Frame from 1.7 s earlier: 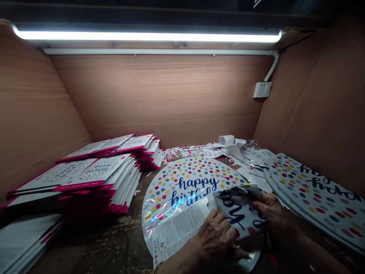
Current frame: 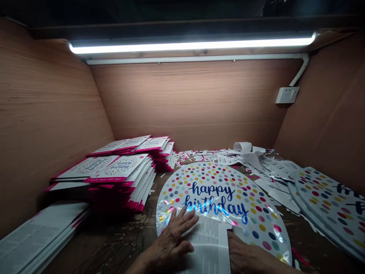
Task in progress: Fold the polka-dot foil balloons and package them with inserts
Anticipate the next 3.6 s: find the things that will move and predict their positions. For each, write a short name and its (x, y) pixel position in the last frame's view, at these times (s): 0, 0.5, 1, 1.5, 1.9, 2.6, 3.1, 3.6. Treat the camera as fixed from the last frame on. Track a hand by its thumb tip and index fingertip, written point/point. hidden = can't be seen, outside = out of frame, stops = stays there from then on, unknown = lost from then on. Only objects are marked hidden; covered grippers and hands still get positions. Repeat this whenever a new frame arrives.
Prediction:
white printed packaging sleeve with pink trim: (204, 245) (198, 247) (209, 248) (210, 248) (210, 248) (209, 250) stops
left hand: (195, 251)/(199, 219) (191, 246)/(195, 216) outside/(229, 229) unknown
right hand: (219, 269)/(206, 251) (213, 258)/(197, 246) (253, 251)/(239, 246) (245, 263)/(243, 270) (241, 259)/(246, 271) outside/(236, 260) (267, 218)/(264, 228) (250, 272)/outside

